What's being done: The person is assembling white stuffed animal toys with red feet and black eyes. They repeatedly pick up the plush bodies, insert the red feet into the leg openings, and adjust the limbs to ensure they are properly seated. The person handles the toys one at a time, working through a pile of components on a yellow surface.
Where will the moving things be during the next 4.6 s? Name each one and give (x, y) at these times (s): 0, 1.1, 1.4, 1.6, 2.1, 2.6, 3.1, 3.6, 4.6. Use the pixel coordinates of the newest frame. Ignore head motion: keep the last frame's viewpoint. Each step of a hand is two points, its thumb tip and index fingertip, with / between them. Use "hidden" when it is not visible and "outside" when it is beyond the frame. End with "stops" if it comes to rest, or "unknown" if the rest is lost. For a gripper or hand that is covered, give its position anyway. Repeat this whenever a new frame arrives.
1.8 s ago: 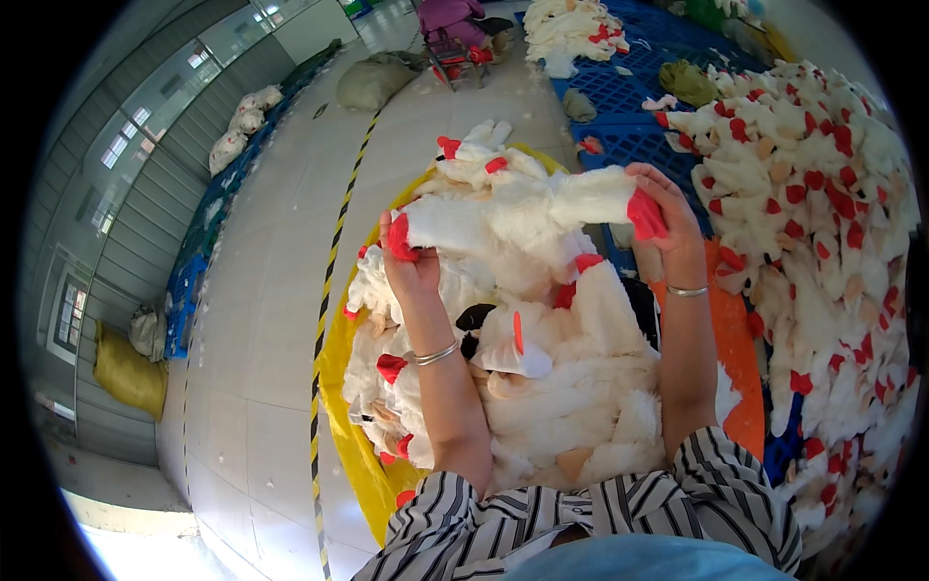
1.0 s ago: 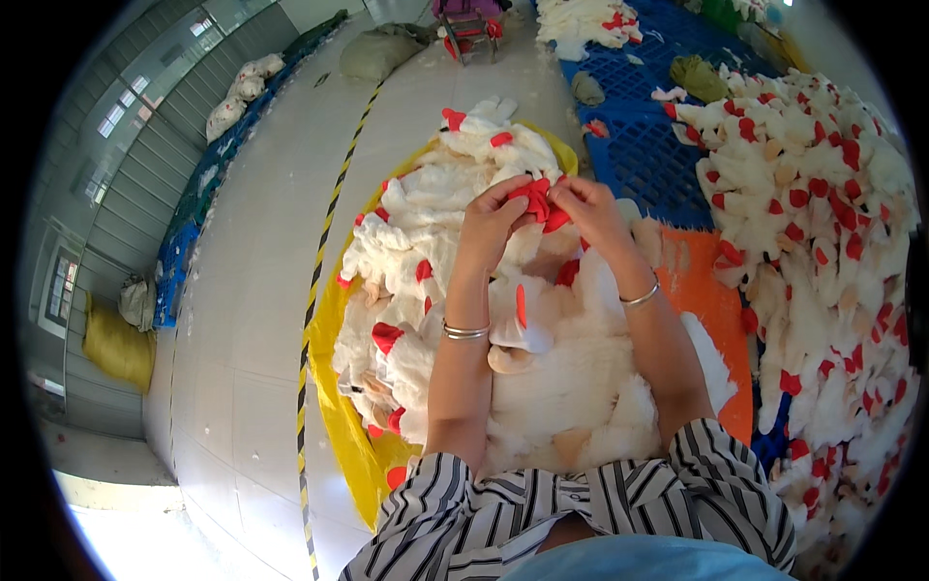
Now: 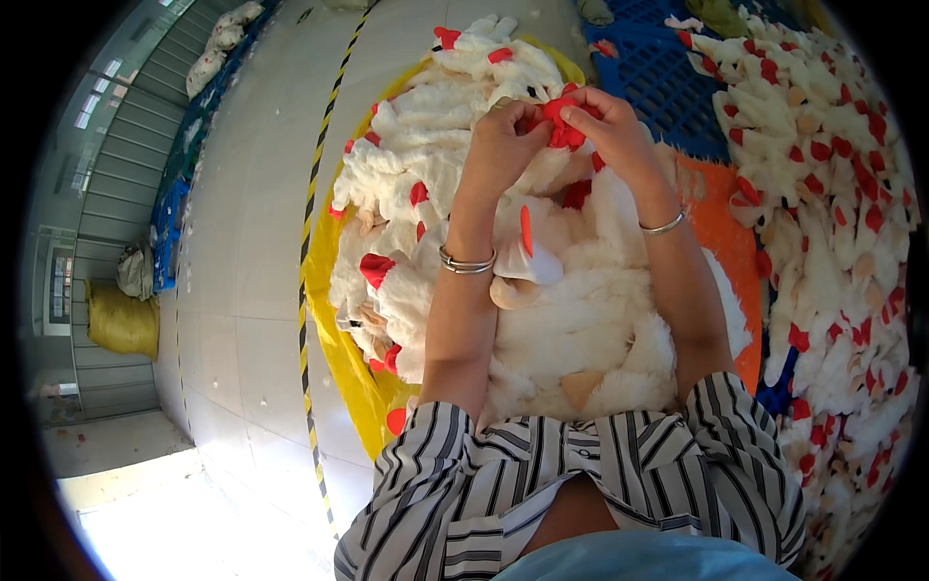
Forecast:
white plush lamb skin with red feet: (555, 157) (611, 98) hidden hidden hidden hidden hidden hidden hidden
white plush lamb skin with red feet: (578, 235) (578, 235) (578, 235) (576, 222) (694, 112) (510, 132) (521, 114) (556, 179) (533, 148)
left hand: (547, 123)/(538, 118) (414, 83)/(435, 81) (426, 88)/(442, 86) (422, 87)/(438, 84) (519, 95)/(538, 106) (434, 109)/(452, 93) (461, 101)/(484, 82) (529, 111)/(546, 111) (426, 98)/(426, 85)
right hand: (565, 109)/(561, 108) (697, 58)/(700, 47) (666, 75)/(627, 49) (567, 281)/(559, 252) (725, 40)/(724, 37) (532, 162)/(532, 138) (520, 78)/(508, 61) (531, 95)/(513, 107) (630, 78)/(619, 76)

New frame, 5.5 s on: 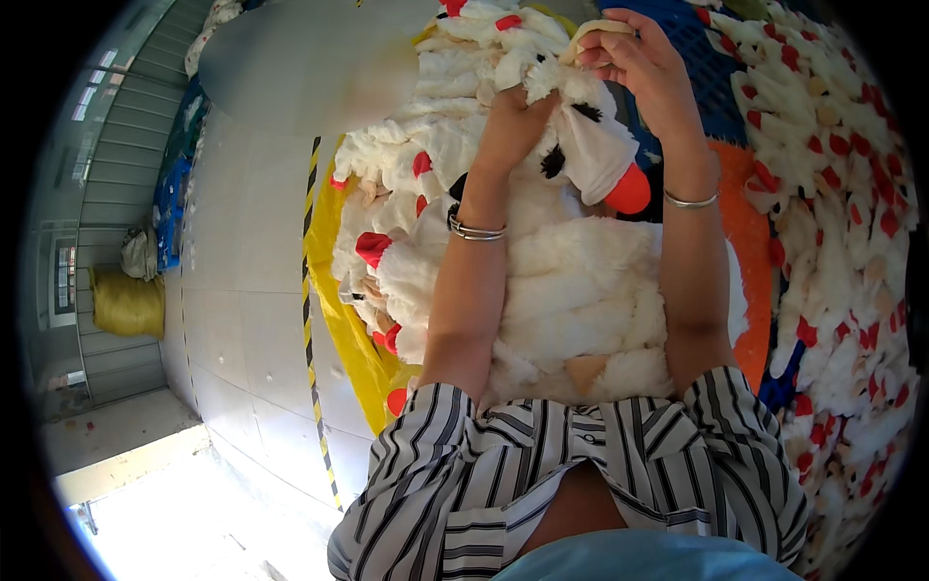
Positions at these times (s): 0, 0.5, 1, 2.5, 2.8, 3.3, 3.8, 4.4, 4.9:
white plush lamb skin with red feet: (559, 138) (542, 106) (591, 183) (507, 221) (530, 248) (515, 290) (534, 254) (523, 275) hidden
left hand: (553, 96)/(550, 103) outside outside (298, 172)/(339, 129) (488, 315)/(496, 288) (375, 326)/(387, 316) (502, 267)/(499, 281) (517, 351)/(538, 322) (515, 307)/(518, 315)
right hand: (611, 36)/(598, 21) (632, 68)/(601, 79) outside (653, 109)/(608, 116) (578, 295)/(578, 277) (727, 250)/(711, 259) (571, 236)/(576, 253) (557, 251)/(556, 241) (712, 82)/(670, 53)

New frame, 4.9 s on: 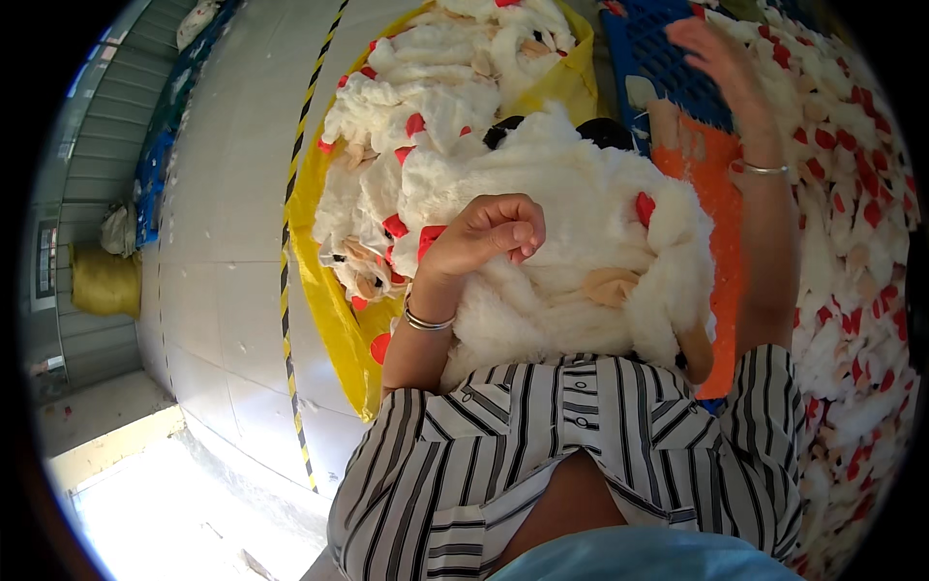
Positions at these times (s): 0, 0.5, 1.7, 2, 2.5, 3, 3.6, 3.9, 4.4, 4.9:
white plush lamb skin with red feet: (660, 254) hidden (671, 253) (688, 239) (686, 246) (713, 239) (601, 83) (536, 97) (561, 113) (581, 105)
left hand: (528, 229)/(528, 243) (550, 250)/(549, 257) (517, 153)/(496, 151) (517, 195)/(505, 161) (514, 161)/(512, 149) (535, 164)/(533, 158) (573, 118)/(560, 100) (495, 94)/(513, 78) (470, 94)/(507, 88) (502, 131)/(509, 112)
right hand: (718, 54)/(681, 29) (551, 148)/(543, 153) (591, 171)/(614, 183) (690, 167)/(699, 181) (685, 203)/(688, 192) (777, 251)/(782, 230) (578, 82)/(570, 53) (555, 108)/(550, 90) (657, 76)/(637, 79) (683, 89)/(669, 88)

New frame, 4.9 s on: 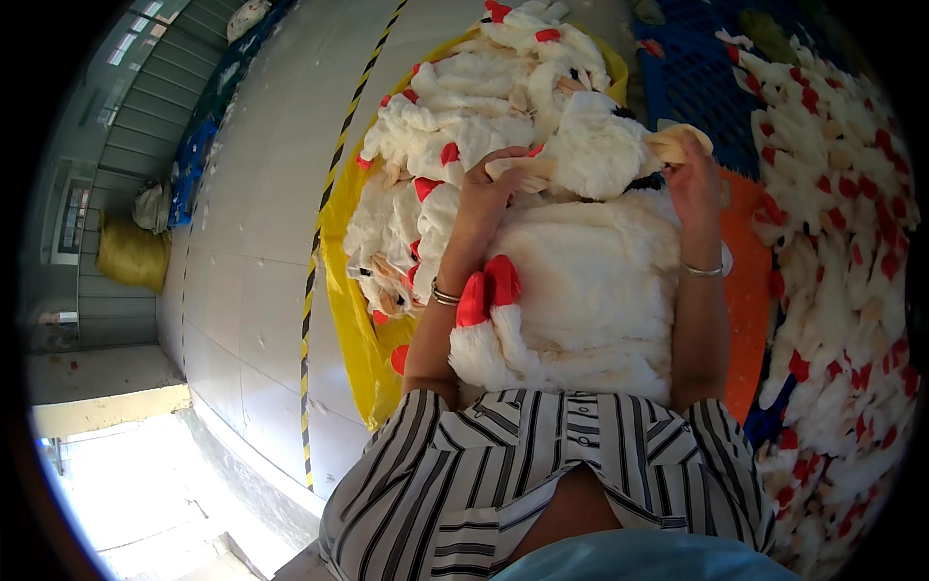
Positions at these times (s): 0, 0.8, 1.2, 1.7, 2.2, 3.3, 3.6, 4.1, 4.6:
white plush lamb skin with red feet: (595, 150) (596, 129) (596, 136) (614, 110) (551, 135) (564, 189) (560, 196) (593, 186) (570, 172)
left hand: (521, 172)/(528, 155) (485, 113)/(493, 99) (489, 112)/(483, 118) (605, 138)/(592, 106) (476, 89)/(502, 64) (537, 158)/(534, 138) (539, 162)/(545, 148) (601, 142)/(608, 126) (617, 163)/(618, 153)
right hand: (693, 135)/(680, 133) (715, 130)/(697, 123) (711, 127)/(703, 125) (548, 134)/(565, 152) (671, 137)/(607, 164) (602, 216)/(599, 177) (621, 228)/(621, 190) (658, 128)/(656, 119) (622, 144)/(626, 150)

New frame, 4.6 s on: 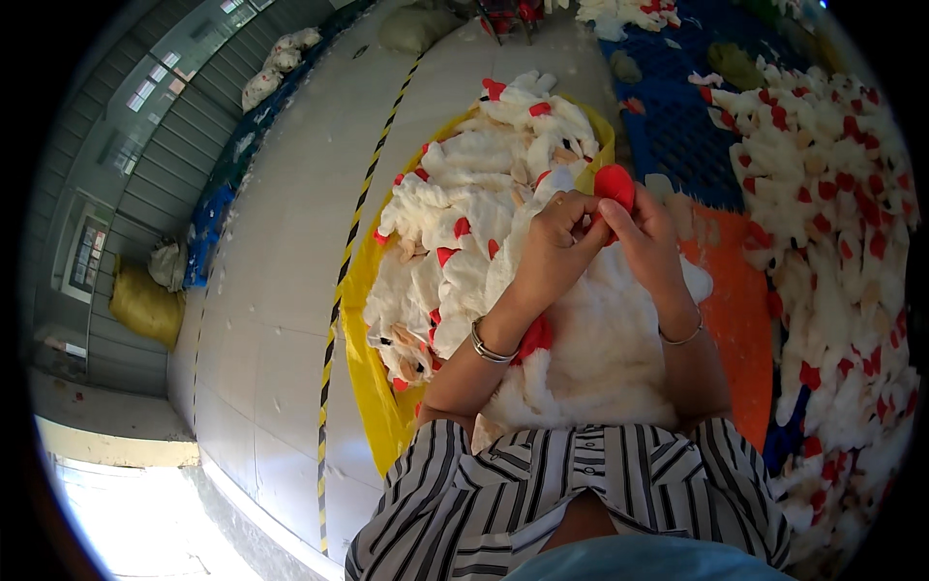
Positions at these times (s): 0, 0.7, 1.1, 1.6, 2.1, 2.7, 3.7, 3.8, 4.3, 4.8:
white plush lamb skin with red feet: (566, 232) (583, 234) (581, 230) (581, 249) (576, 231) (553, 251) (551, 245) (553, 239) (545, 224) (557, 240)
left hand: (604, 219)/(604, 211) (596, 223)/(588, 206) (595, 240)/(595, 227) (576, 225)/(571, 210) (474, 279)/(468, 260) (524, 149)/(533, 151) (572, 249)/(577, 244) (566, 253)/(570, 246) (340, 199)/(349, 218) (505, 167)/(527, 191)
right hand: (605, 202)/(610, 207) (615, 234)/(601, 230) (620, 222)/(617, 195) (610, 232)/(619, 213) (741, 177)/(737, 176) (574, 208)/(585, 192) (591, 241)/(585, 229) (599, 254)/(593, 242) (705, 166)/(703, 169) (562, 251)/(565, 247)

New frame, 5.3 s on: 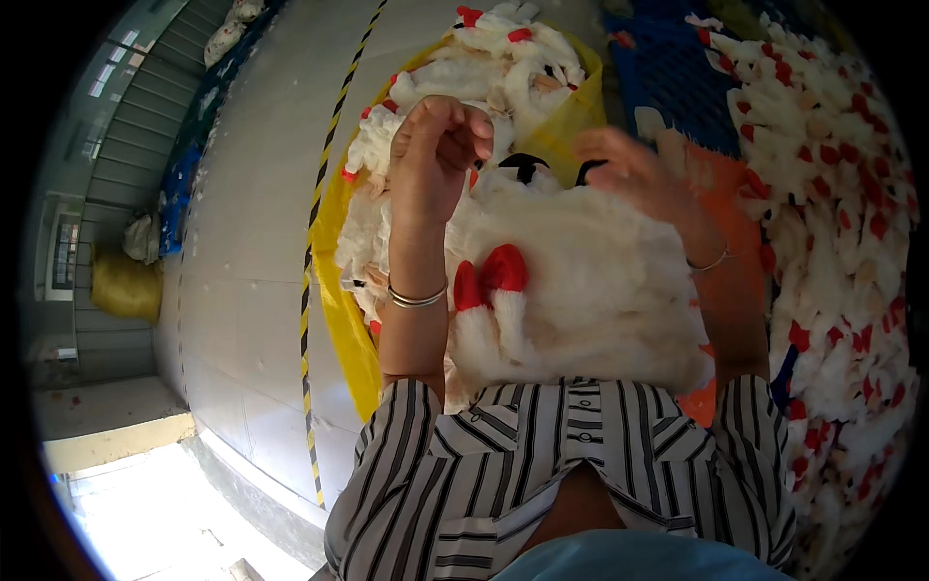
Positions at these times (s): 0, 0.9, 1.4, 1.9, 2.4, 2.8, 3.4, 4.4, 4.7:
white plush lamb skin with red feet: (566, 240) (548, 215) (603, 192) (608, 200) (584, 185) (629, 177) (580, 201) (577, 216) (573, 204)
left hand: (433, 105)/(458, 120) (505, 142)/(552, 152) (569, 177)/(574, 121) (548, 139)/(553, 125) (321, 121)/(320, 81) (342, 101)/(339, 81) (387, 157)/(399, 156) (513, 110)/(529, 120) (512, 113)/(529, 125)
right hand: (593, 176)/(578, 146) (598, 238)/(598, 230) (641, 129)/(618, 109) (674, 110)/(645, 94) (750, 91)/(731, 69) (784, 75)/(766, 50) (714, 118)/(700, 102) (583, 186)/(610, 182) (579, 223)/(602, 201)

